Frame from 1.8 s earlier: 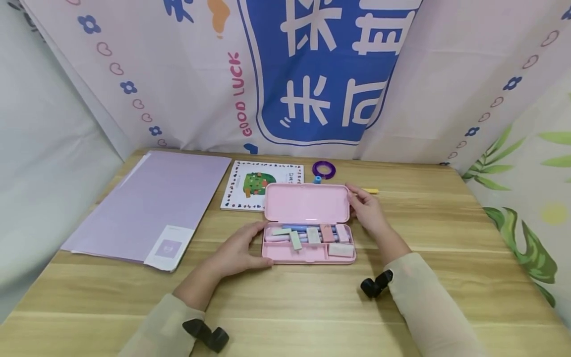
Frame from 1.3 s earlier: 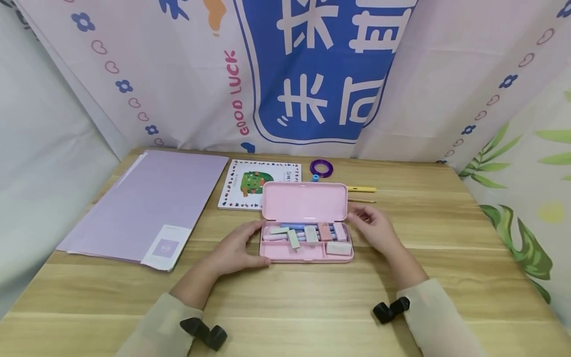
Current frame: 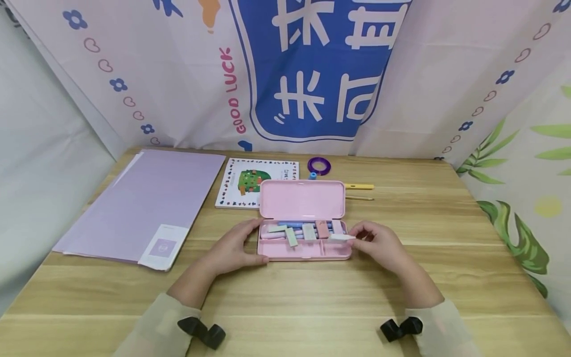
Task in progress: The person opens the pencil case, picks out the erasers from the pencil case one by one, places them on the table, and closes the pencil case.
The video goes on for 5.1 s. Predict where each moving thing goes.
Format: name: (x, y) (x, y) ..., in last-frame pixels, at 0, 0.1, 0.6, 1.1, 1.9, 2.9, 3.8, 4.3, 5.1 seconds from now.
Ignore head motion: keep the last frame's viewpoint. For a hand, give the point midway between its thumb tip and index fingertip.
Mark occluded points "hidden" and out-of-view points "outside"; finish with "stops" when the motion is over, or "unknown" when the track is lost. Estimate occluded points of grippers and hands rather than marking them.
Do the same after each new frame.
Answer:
white eraser: (341, 238) (349, 233) (387, 218) (455, 225) hidden (459, 231) stops
light pink eraser: (338, 227) (338, 227) (338, 227) (338, 227) (338, 227) (337, 229) (409, 216) (449, 230) (448, 232)
right hand: (341, 240) (346, 236) (381, 222) (445, 226) (420, 218) (329, 231) (404, 218) (445, 233) (414, 224)

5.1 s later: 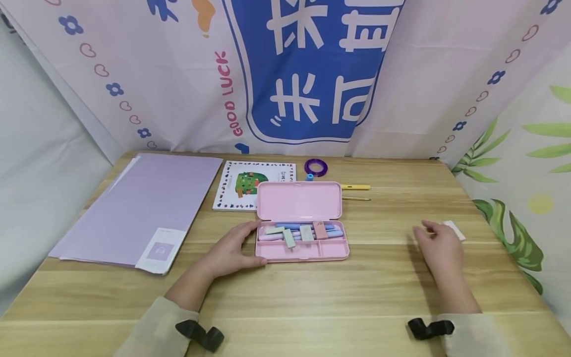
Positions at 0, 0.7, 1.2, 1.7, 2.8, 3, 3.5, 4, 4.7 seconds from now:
salmon pink eraser: (319, 231) (320, 231) (320, 230) (320, 230) (425, 227) (427, 230) stops
right hand: (411, 223) (316, 230) (313, 229) (312, 230) (419, 228) (423, 232) (418, 227) (346, 227) (298, 237)

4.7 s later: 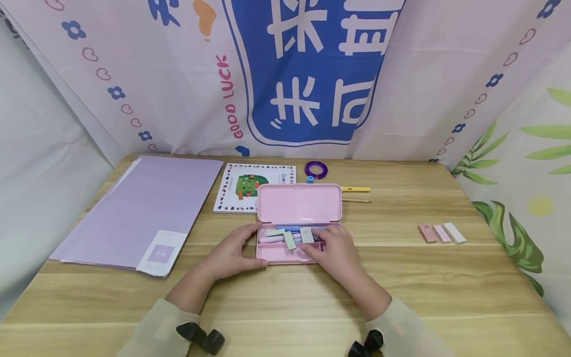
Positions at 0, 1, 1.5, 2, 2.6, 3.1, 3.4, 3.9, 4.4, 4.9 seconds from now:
pale gray-green eraser: (307, 235) (316, 231) (382, 225) (413, 232) stops
light green eraser: (290, 241) (290, 241) (290, 241) (290, 241) (290, 241) (290, 241) (290, 241) (289, 240) (291, 239) (317, 228)
right hand: (298, 239) (312, 235) (377, 228) (409, 235) (404, 232) (329, 233) (293, 240) (280, 242) (285, 241) (310, 230)

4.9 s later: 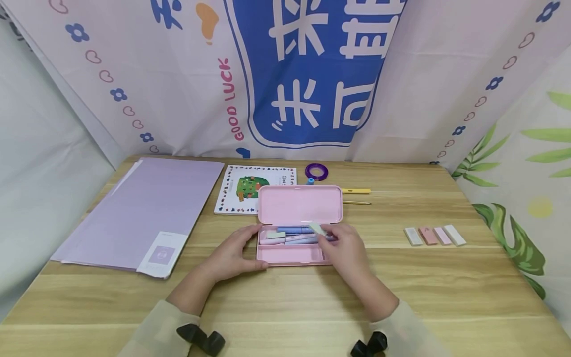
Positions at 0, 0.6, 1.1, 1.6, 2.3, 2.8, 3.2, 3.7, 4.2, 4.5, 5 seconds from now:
light green eraser: (318, 229) (370, 224) (403, 229) (399, 235) stops
light green eraser: (276, 235) (276, 235) (276, 235) (276, 235) (276, 235) (276, 235) (276, 235) (278, 235) (291, 233) (299, 230) (380, 224)
right hand: (311, 232) (364, 225) (396, 231) (394, 238) (348, 225) (291, 230) (275, 234) (276, 233) (287, 234) (297, 232) (372, 228)

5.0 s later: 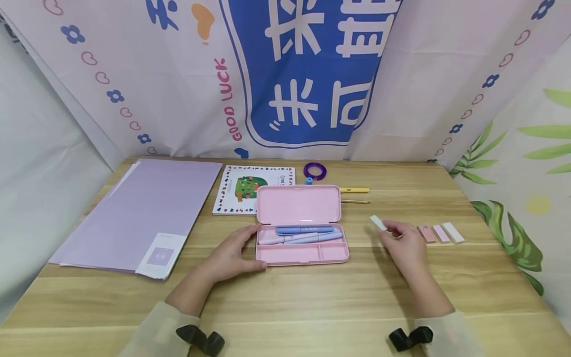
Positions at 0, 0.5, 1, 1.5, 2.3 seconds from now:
light green eraser: (378, 223) (389, 232) stops
right hand: (371, 226) (383, 234) (381, 232) (349, 208) (337, 196)

